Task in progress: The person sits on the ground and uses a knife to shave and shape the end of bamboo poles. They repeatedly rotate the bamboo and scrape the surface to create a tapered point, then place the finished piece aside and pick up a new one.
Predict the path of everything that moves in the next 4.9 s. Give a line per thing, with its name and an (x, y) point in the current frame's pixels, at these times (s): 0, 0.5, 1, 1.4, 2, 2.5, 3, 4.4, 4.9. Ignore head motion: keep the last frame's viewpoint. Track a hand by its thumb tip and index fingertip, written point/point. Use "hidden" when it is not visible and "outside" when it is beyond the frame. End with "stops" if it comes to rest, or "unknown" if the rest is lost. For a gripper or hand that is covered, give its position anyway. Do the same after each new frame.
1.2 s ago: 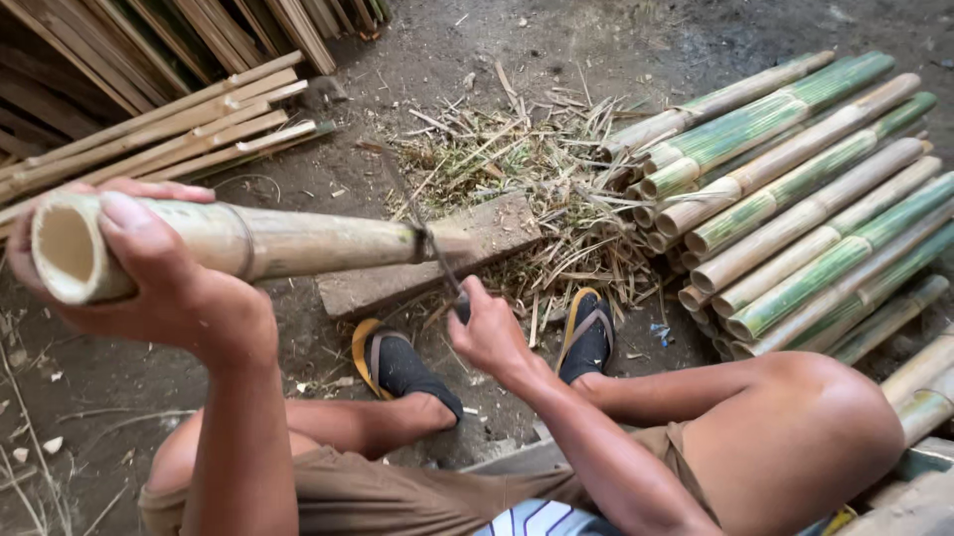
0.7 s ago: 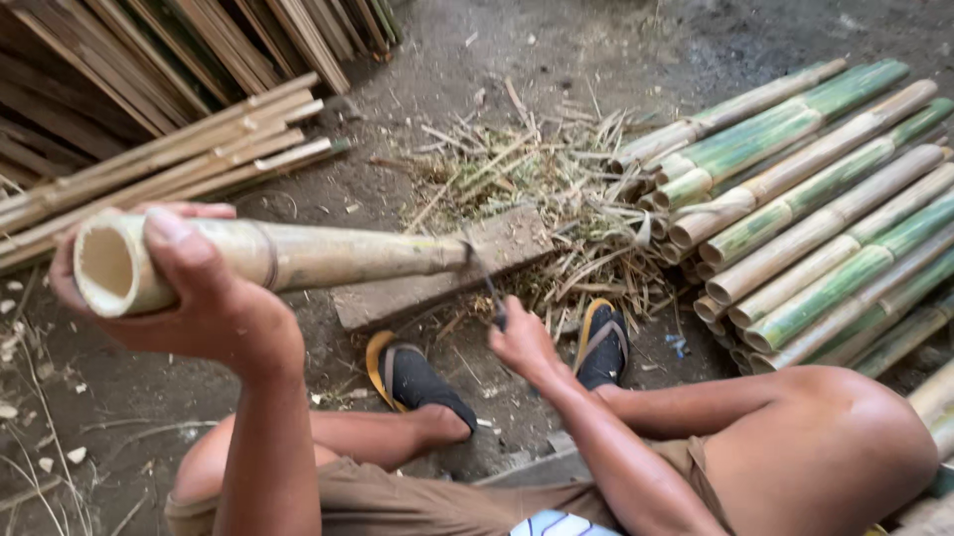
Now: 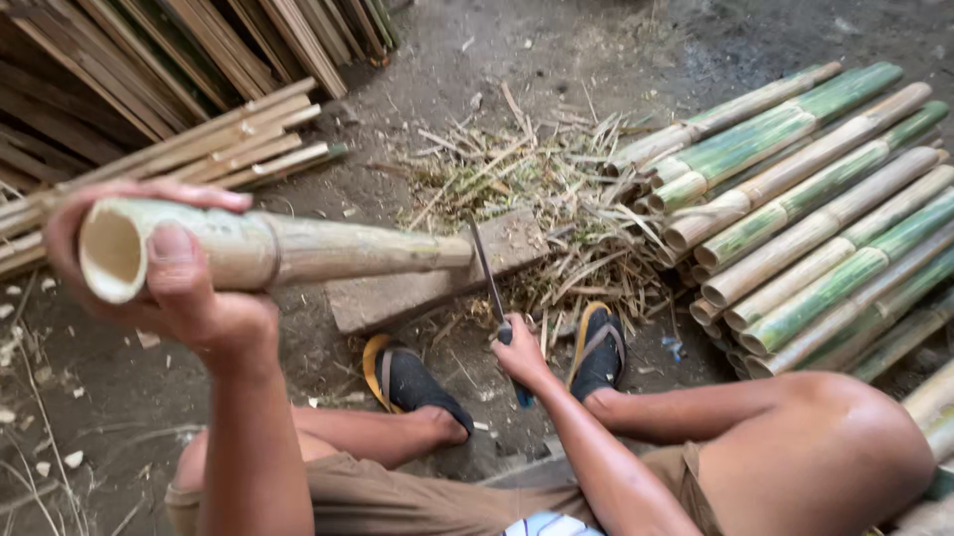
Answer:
bamboo pole: (280, 250) (283, 232) (261, 236) (255, 240) (250, 231) (244, 242) (245, 244) (278, 247) (256, 244)
long knife: (490, 286) (372, 259) (365, 273) (400, 271) (371, 271) (375, 281) (429, 293) (392, 277) (374, 291)
left hand: (159, 218)/(105, 187) (173, 190)/(136, 166) (126, 217)/(92, 192) (102, 214)/(89, 193) (132, 199)/(57, 203) (127, 212)/(27, 229) (126, 207)/(6, 243) (217, 236)/(178, 196) (164, 219)/(141, 204)
right hand: (499, 335)/(506, 312) (458, 371)/(447, 302) (457, 380)/(444, 316) (466, 368)/(451, 303) (455, 364)/(448, 301) (457, 373)/(446, 307) (464, 360)/(463, 302) (462, 378)/(453, 318) (452, 384)/(444, 326)

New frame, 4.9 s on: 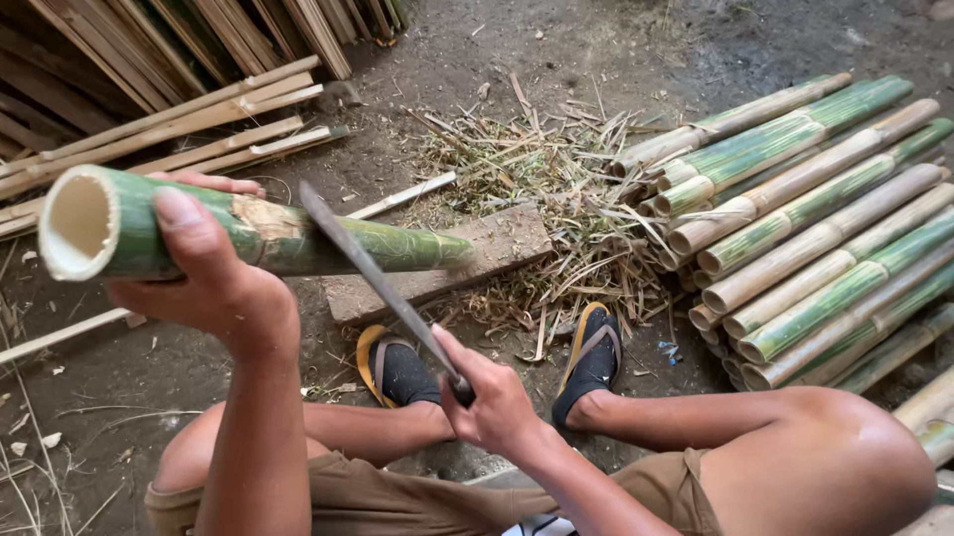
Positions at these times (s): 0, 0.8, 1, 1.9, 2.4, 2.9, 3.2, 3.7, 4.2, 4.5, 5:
long knife: (382, 286) (467, 287) (372, 289) (397, 290) (440, 294) (491, 271) (490, 281) (459, 262) (493, 272) (402, 273) (469, 288)
left hand: (176, 206)/(152, 188) (162, 193)/(79, 203) (198, 201)/(98, 214) (175, 188)/(41, 241) (227, 199)/(135, 192) (237, 193)/(189, 149) (189, 181)/(130, 129) (198, 222)/(183, 184) (175, 223)/(171, 195) (191, 219)/(175, 196) (146, 214)/(144, 193)
right hand: (456, 383)/(451, 324) (479, 349)/(479, 301) (450, 377)/(446, 322) (454, 357)/(444, 298) (463, 365)/(466, 311) (489, 337)/(500, 303) (495, 344)/(501, 298) (475, 337)/(474, 283) (503, 338)/(501, 293) (464, 368)/(456, 301) (478, 351)/(480, 302)

